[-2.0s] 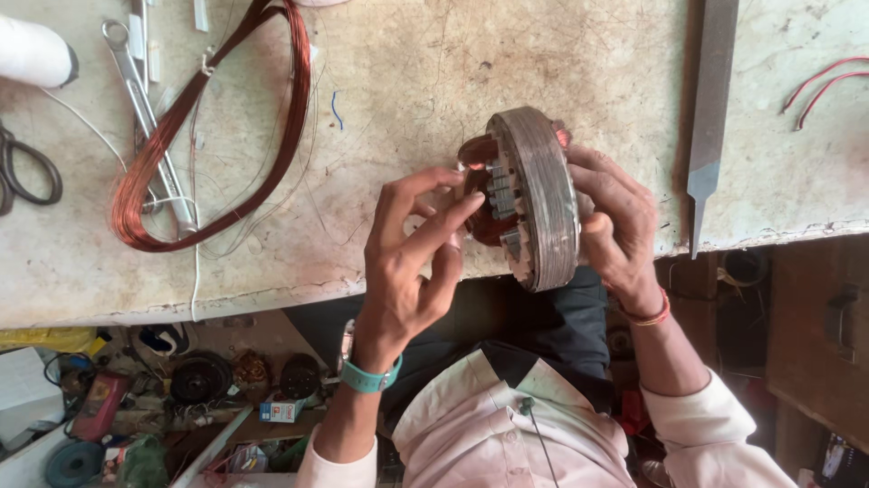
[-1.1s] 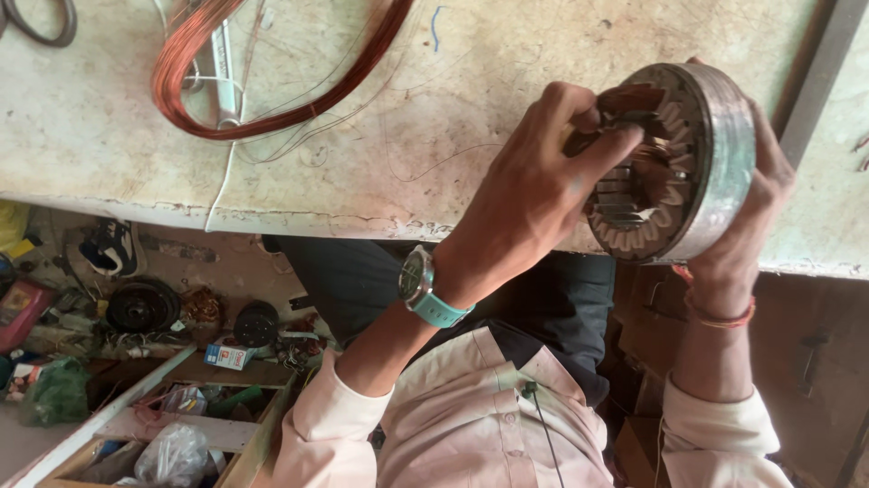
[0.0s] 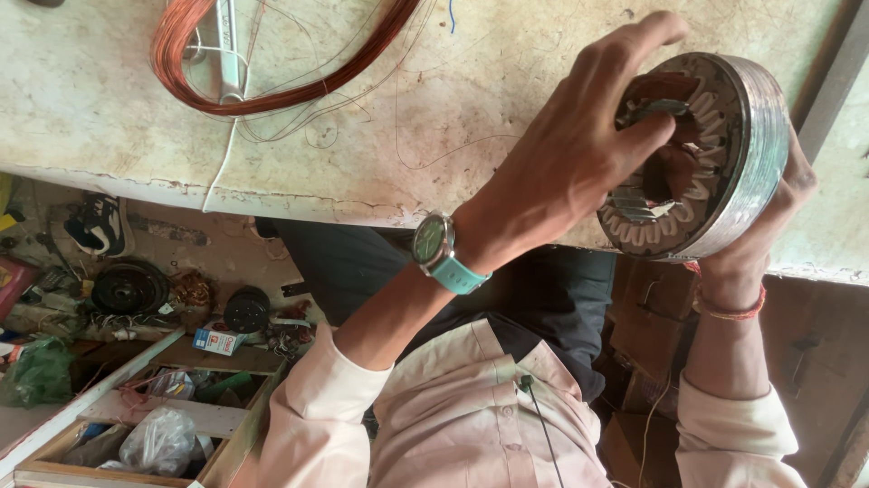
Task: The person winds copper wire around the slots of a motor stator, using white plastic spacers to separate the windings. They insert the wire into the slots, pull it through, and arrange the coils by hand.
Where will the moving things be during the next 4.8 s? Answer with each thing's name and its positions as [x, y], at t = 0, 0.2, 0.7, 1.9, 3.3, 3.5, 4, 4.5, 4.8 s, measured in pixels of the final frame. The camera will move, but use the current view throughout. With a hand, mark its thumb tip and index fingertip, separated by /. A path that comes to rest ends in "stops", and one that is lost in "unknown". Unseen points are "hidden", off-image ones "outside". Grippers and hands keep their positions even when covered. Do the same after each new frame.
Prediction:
left hand: [664, 131]/[675, 54] [659, 140]/[668, 60] [588, 144]/[617, 98] [596, 143]/[614, 109] [607, 124]/[606, 81] [622, 119]/[642, 44] [626, 116]/[667, 47] [630, 114]/[666, 48] [629, 121]/[666, 57]
right hand: [689, 148]/[717, 111] [684, 152]/[706, 116] [670, 138]/[690, 110] [664, 134]/[692, 92] [691, 139]/[715, 113] [681, 152]/[738, 116] [685, 170]/[729, 121] [664, 177]/[783, 138] [683, 166]/[763, 122]

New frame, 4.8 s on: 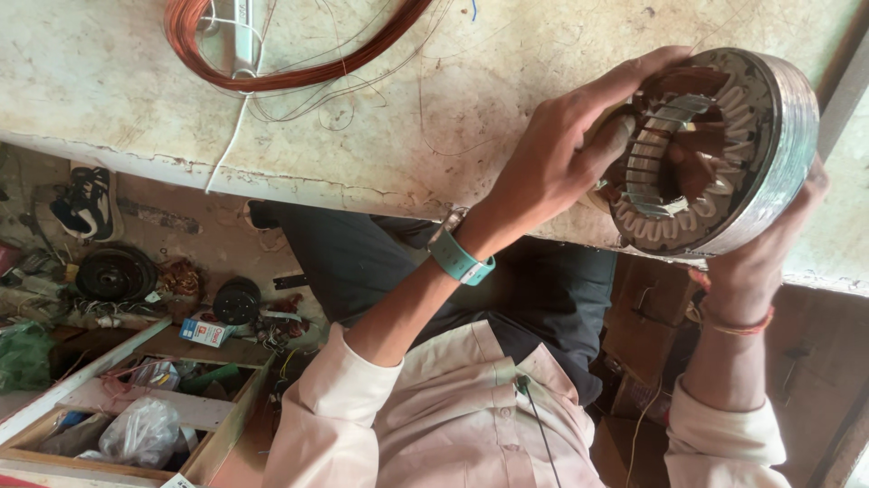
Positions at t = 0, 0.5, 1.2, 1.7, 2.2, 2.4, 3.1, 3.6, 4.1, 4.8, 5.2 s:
round steel motor stator: [713, 153] [711, 158] [690, 153] [677, 149] [664, 154] [656, 155] [691, 159] stops
white plastic spacer: hidden hidden hidden hidden hidden [518, 65] [530, 167] [508, 176] [510, 179] [506, 183] [495, 171]
white plastic spacer: hidden hidden hidden hidden hidden [520, 28] [527, 162] [505, 173] [506, 174] [501, 175] [489, 149]
left hand: [637, 123]/[680, 59] [633, 113]/[677, 61] outside unknown
right hand: [687, 170]/[770, 130] [681, 150]/[687, 133] [636, 156]/[707, 104] [629, 153]/[723, 106] [622, 158]/[723, 115] [645, 147]/[722, 119] [530, 216]/[561, 183] [514, 190]/[513, 174] [515, 191]/[506, 175] [510, 193]/[507, 172] [504, 193]/[503, 174]

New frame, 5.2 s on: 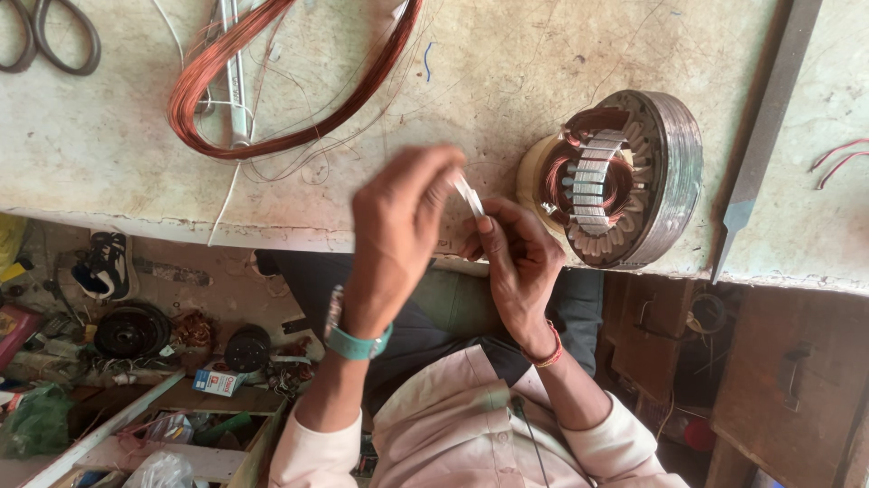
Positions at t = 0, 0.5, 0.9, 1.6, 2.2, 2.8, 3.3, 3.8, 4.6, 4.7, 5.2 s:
white plastic spacer: [474, 203] [462, 213] [477, 228] [554, 174] [569, 154] [569, 156] [570, 158] [580, 157] [571, 157] [570, 158] hidden
white plastic spacer: [460, 184] [341, 27] [328, 26] stops
left hand: [458, 160]/[460, 147] [329, 13]/outside [486, 243]/[504, 220] [539, 184]/[538, 163] [535, 177]/[560, 143] [542, 172]/[567, 148] [558, 164]/[571, 151] [566, 158]/[568, 146] [557, 166]/[581, 124] [560, 166]/[581, 123] [572, 161]/[589, 111]
right hand: [483, 222]/[482, 205] [468, 225]/[473, 211] [494, 243]/[501, 232] [670, 299]/[636, 277] [645, 190]/[674, 159] [641, 186]/[702, 167] [634, 190]/[713, 171] [608, 194]/[631, 148] [614, 187]/[614, 145] [612, 190]/[613, 148] [607, 192]/[617, 149]

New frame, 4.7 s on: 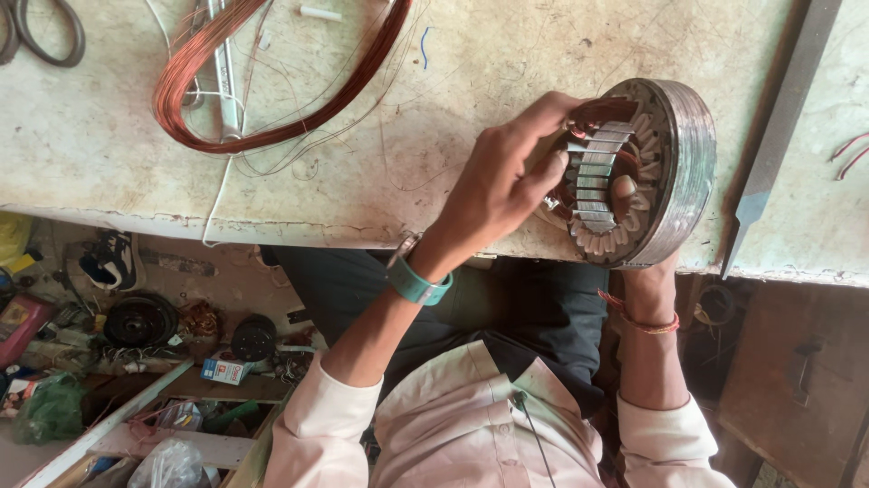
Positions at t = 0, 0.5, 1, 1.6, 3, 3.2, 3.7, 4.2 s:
round steel motor stator: [642, 174] [644, 174] [633, 176] [584, 179] [606, 178] [574, 178] [495, 158] [476, 141]
left hand: [565, 156]/[588, 111] [578, 151]/[597, 99] [572, 144]/[590, 93] [526, 153]/[532, 98] [534, 167]/[565, 87] [524, 171]/[549, 89] [493, 172]/[491, 98] [475, 157]/[464, 71]
right hand: [620, 181]/[622, 137] [614, 183]/[625, 138] [622, 171]/[667, 128] [593, 156]/[587, 119] [584, 180]/[587, 131] [572, 188]/[570, 121] [501, 173]/[521, 97] [490, 161]/[516, 73]

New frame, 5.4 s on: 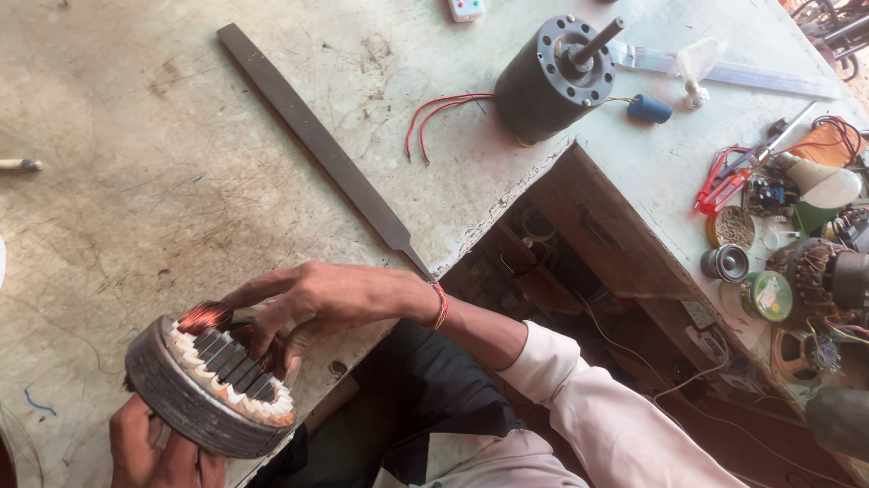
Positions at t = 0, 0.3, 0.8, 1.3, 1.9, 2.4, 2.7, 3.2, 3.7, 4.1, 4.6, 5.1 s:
round steel motor stator: [210, 381] [215, 380] [230, 377] [236, 378] [247, 374] [256, 366] [270, 354] [290, 340] [313, 318] [326, 310] [325, 310] [330, 303]
left hand: [228, 416]/[208, 383] [240, 423]/[218, 390] [244, 417]/[228, 386] [250, 414]/[229, 386] [264, 413]/[239, 385] [274, 399]/[246, 395] [276, 407]/[254, 393] [281, 389]/[272, 373] [315, 373]/[289, 350] [317, 369]/[288, 355] [313, 374]/[283, 357] [302, 388]/[263, 372]
right hand: [291, 374]/[260, 353] [295, 375]/[263, 351] [300, 374]/[269, 354] [303, 382]/[272, 359] [313, 382]/[279, 350] [315, 376]/[290, 345] [321, 358]/[289, 337] [328, 342]/[312, 318] [358, 324]/[338, 291] [372, 302]/[369, 286] [383, 312]/[360, 278] [371, 316]/[353, 261]

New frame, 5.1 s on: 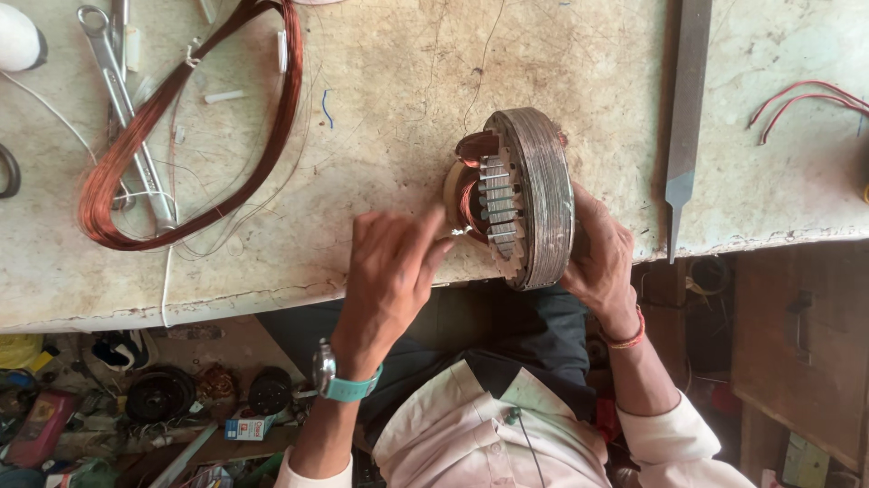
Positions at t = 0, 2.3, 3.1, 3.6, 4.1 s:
tied copper wire coil: [143, 122] [338, 147] [422, 250] [436, 255] [382, 163]
left hand: [449, 245]/[438, 209] [151, 161]/[163, 165] [380, 249]/[303, 207] [357, 333]/[313, 238] [399, 292]/[386, 258]
right hand: [538, 234]/[565, 178] [676, 247]/[728, 196] [568, 347]/[503, 281] [611, 347]/[578, 301] [585, 340]/[547, 300]

